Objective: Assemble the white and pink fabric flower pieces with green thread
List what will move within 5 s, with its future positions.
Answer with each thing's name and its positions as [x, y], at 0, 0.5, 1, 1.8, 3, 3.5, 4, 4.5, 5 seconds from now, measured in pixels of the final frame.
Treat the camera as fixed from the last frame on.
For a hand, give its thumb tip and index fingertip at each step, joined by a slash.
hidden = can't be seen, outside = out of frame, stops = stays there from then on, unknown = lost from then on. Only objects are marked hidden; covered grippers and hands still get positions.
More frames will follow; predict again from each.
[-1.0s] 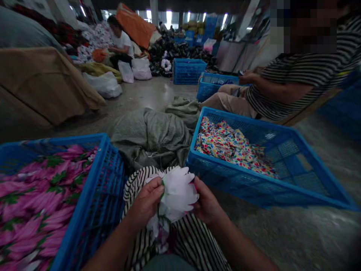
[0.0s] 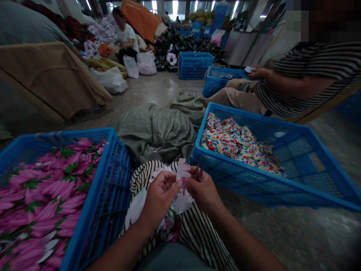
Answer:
pink and white fabric flower: [182, 187] [179, 189] [179, 183] [175, 180] hidden hidden hidden hidden hidden
pink and white fabric flower: hidden hidden hidden hidden [178, 194] [179, 194] [171, 195] [168, 184] [174, 187]
small dark thread snips: [199, 173] [191, 179] [189, 174] hidden [206, 176] [199, 182] [190, 178] [202, 171] [197, 174]
left hand: [181, 181]/[177, 180] [179, 179]/[180, 184] [179, 176]/[182, 180] [165, 167]/[169, 173] [171, 203]/[178, 202] [173, 185]/[175, 189] [170, 184]/[171, 189] [167, 179]/[169, 174] [169, 180]/[170, 172]
right hand: [183, 179]/[185, 172] [180, 177]/[177, 172] [178, 174]/[180, 173] [187, 168]/[187, 181] [196, 177]/[195, 182] [188, 183]/[188, 188] [181, 179]/[185, 184] [192, 167]/[195, 167] [187, 174]/[184, 173]

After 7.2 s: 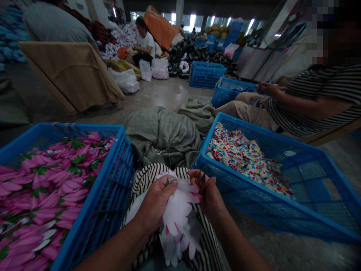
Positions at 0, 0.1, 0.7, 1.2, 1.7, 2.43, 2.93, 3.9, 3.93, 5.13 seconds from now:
pink and white fabric flower: [179, 203] [178, 200] [180, 197] [180, 195] [178, 191] [158, 191] hidden hidden hidden hidden
pink and white fabric flower: [190, 236] [190, 236] [190, 236] [190, 236] [190, 236] [190, 236] [186, 228] [185, 195] [185, 197] [194, 204]
small dark thread snips: [202, 178] [199, 182] [199, 182] [200, 180] [202, 182] [190, 185] [203, 207] [207, 193] [206, 193] hidden
left hand: [180, 181]/[180, 184] [179, 178]/[181, 183] [180, 176]/[185, 180] [177, 176]/[180, 177] [178, 177]/[182, 179] [146, 174]/[151, 179] unknown
right hand: [209, 176]/[189, 176] [193, 184]/[186, 186] [187, 184]/[187, 186] [187, 182]/[188, 184] [193, 181]/[191, 185] [184, 185]/[183, 191] [196, 212]/[194, 206] [195, 194]/[194, 197] [194, 195]/[193, 198] [201, 187]/[191, 191]

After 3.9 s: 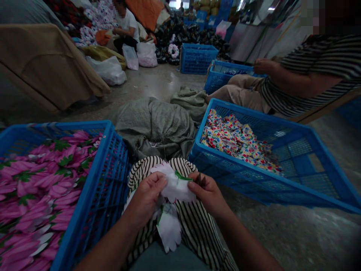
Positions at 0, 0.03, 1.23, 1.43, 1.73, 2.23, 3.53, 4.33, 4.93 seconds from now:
pink and white fabric flower: [177, 187] [177, 189] [183, 197] [182, 197] [169, 191] [165, 188] [181, 183] [177, 185] [165, 180]
left hand: [169, 177]/[172, 178] [170, 179]/[173, 179] [179, 182]/[181, 175] [178, 181]/[179, 177] [172, 172]/[172, 178] [166, 167]/[168, 173] [174, 171]/[174, 166] [173, 167]/[173, 168] [171, 174]/[173, 172]
right hand: [188, 183]/[188, 186] [187, 184]/[187, 187] [193, 176]/[184, 181] [199, 170]/[189, 176] [200, 202]/[195, 173] [190, 193]/[190, 177] [197, 179]/[191, 173] [192, 198]/[195, 173] [184, 180]/[188, 180]

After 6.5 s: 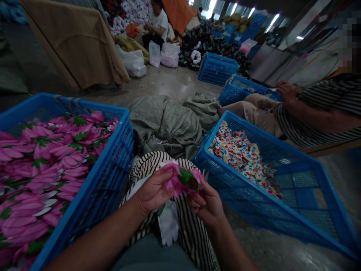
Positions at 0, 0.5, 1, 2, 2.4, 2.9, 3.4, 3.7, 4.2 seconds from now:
pink and white fabric flower: [183, 181] [181, 178] [79, 168] stops
pink and white fabric flower: [167, 165] [168, 168] [170, 171] [181, 195] [178, 196] [174, 197] [172, 197] [175, 197] [177, 201]
small dark thread snips: hidden hidden [193, 176] [203, 179] [198, 184] [193, 186] [191, 186] stops
left hand: [178, 170]/[180, 168] [170, 172]/[173, 165] [90, 161]/[89, 147] [185, 177]/[178, 183] [183, 175]/[181, 180] [185, 176]/[180, 185] [181, 170]/[178, 178] [182, 172]/[178, 179] [186, 175]/[181, 183]
right hand: [200, 178]/[198, 188] [196, 178]/[192, 185] [185, 179]/[184, 175] [192, 180]/[191, 181] [187, 184]/[187, 185] [183, 186]/[183, 184] [198, 177]/[196, 176] [193, 185]/[182, 185] [191, 186]/[179, 186]

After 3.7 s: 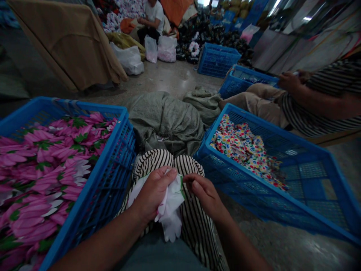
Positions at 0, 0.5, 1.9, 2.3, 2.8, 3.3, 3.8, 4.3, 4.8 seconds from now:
pink and white fabric flower: [172, 196] [174, 200] [175, 201] [175, 198] [181, 191] [181, 193] [179, 183] [178, 185] [179, 187]
small dark thread snips: [190, 183] [190, 181] [189, 182] [198, 176] [196, 183] [191, 182] hidden hidden hidden
left hand: [180, 170]/[177, 177] [184, 173]/[180, 181] [186, 173]/[181, 182] [182, 170]/[178, 178] [183, 176]/[182, 181] [185, 175]/[180, 189] [175, 166]/[176, 176] [178, 169]/[178, 179] [178, 171]/[178, 184]
right hand: [193, 182]/[181, 183] [190, 183]/[178, 183] [188, 187]/[185, 185] [199, 178]/[190, 178] [189, 181]/[190, 184] [186, 183]/[186, 185] [194, 183]/[189, 183] [187, 179]/[184, 179] [188, 179]/[184, 180]

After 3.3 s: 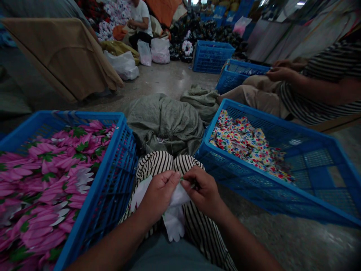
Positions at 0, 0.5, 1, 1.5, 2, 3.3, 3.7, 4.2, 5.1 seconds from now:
pink and white fabric flower: [179, 193] [177, 182] [176, 184] [177, 186] [178, 184] [176, 185] [178, 183] [178, 183] [181, 213]
small dark thread snips: [189, 181] hidden hidden hidden hidden [186, 175] [186, 177] [186, 177] [203, 180]
left hand: [183, 174]/[179, 188] [172, 166]/[175, 176] [175, 169]/[176, 179] [175, 171]/[176, 184] [173, 169]/[175, 180] [175, 167]/[180, 181] [184, 179]/[183, 188] [185, 179]/[181, 191] [191, 200]/[184, 209]
right hand: [184, 182]/[185, 184] [192, 182]/[188, 182] [186, 178]/[182, 178] [186, 178]/[182, 179] [193, 177]/[187, 180] [184, 181]/[185, 180] [188, 181]/[188, 182] [188, 182]/[187, 185] [193, 179]/[194, 186]

